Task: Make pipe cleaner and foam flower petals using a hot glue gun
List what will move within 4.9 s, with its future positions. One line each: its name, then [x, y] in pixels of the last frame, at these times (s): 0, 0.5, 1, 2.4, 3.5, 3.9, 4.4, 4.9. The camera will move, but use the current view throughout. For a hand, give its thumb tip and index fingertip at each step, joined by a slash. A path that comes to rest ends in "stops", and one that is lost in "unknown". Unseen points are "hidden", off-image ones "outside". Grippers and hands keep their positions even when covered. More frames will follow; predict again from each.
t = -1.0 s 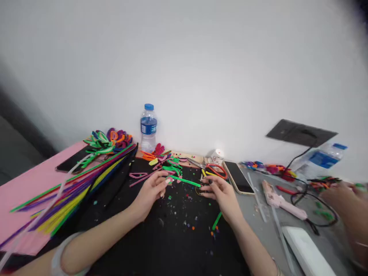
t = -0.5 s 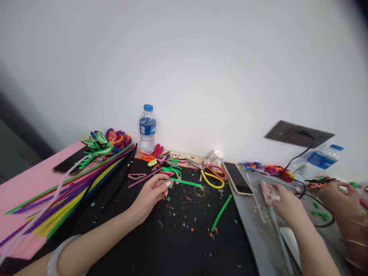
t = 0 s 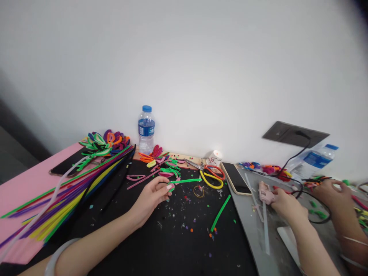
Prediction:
pink hot glue gun: [266, 195] [253, 180] [209, 191] [205, 196] stops
left hand: [172, 186]/[170, 183] [173, 187]/[170, 183] [174, 187]/[171, 183] [177, 193]/[174, 188] [174, 189]/[172, 186] stops
right hand: [275, 201]/[272, 194] [246, 188]/[246, 193] [202, 198]/[202, 200] [202, 199]/[198, 208] stops

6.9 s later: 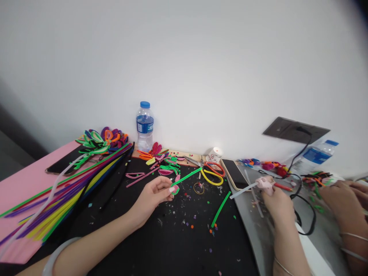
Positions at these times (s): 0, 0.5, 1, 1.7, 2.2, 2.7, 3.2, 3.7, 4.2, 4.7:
green pipe cleaner with pink foam petal: [183, 179] [185, 183] [187, 192] [184, 191] [182, 191] [182, 192] [181, 193] [181, 194] stops
left hand: [175, 188]/[172, 186] [176, 191]/[173, 188] [180, 197]/[177, 194] [179, 195]/[178, 189] stops
right hand: [265, 191]/[268, 191] [264, 192]/[266, 191] [202, 190]/[196, 182] [194, 191]/[192, 196] [191, 193]/[191, 200] [189, 195]/[188, 201] [187, 198]/[186, 204] [184, 201]/[188, 205] stops

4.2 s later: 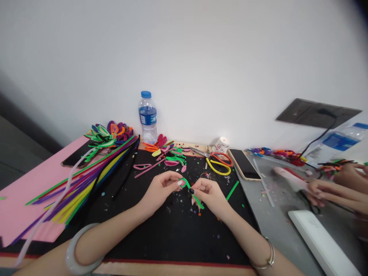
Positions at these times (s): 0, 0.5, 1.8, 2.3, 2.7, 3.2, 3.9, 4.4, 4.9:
green pipe cleaner with pink foam petal: [188, 185] [188, 185] [189, 190] [189, 189] [189, 188] [189, 188] [189, 190] [189, 192] [189, 193]
left hand: [185, 183]/[183, 180] [184, 184]/[183, 180] [188, 196]/[190, 188] [188, 196]/[190, 188] [187, 193]/[190, 187] [187, 191]/[188, 188] [186, 190]/[187, 186] [188, 191]/[189, 188] [188, 194]/[188, 190]
right hand: [191, 190]/[194, 192] [190, 191]/[193, 194] [192, 191]/[195, 192] [192, 191]/[195, 191] [193, 190]/[194, 190] [193, 191]/[193, 190] [190, 196]/[192, 196] [188, 199]/[191, 200] [187, 199]/[191, 200]

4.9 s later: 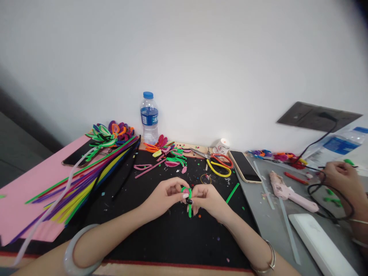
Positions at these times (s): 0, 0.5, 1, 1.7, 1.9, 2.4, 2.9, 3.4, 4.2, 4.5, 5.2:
right hand: [188, 201]/[191, 202] [188, 202]/[191, 202] [188, 201]/[191, 203] [188, 197]/[189, 197] [189, 195]/[190, 195] [189, 197]/[189, 195] [189, 196]/[189, 194] [188, 196]/[189, 194] [190, 196]/[191, 195] [189, 199]/[191, 199] [190, 201]/[191, 201]

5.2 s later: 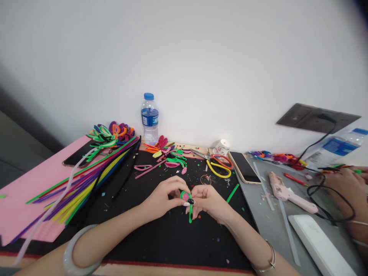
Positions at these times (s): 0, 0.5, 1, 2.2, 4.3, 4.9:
green pipe cleaner with pink foam petal: [187, 198] [186, 187] [186, 185] [189, 189] [183, 174] [184, 173]
pink hot glue gun: [282, 192] [282, 192] [282, 192] [282, 192] [255, 176] [215, 182]
left hand: [188, 203]/[190, 198] [185, 192]/[185, 187] [186, 191]/[185, 183] [188, 194]/[186, 192] [180, 179]/[179, 175] [180, 179]/[180, 174]
right hand: [190, 202]/[191, 202] [196, 193]/[195, 187] [198, 190]/[197, 188] [202, 182]/[200, 185] [245, 185]/[245, 183] [204, 190]/[201, 184]

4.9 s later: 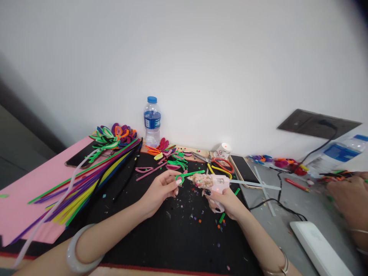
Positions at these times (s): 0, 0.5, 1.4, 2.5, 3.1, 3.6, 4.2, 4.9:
right hand: [206, 193]/[202, 187] [206, 195]/[202, 189] [205, 193]/[203, 196] stops

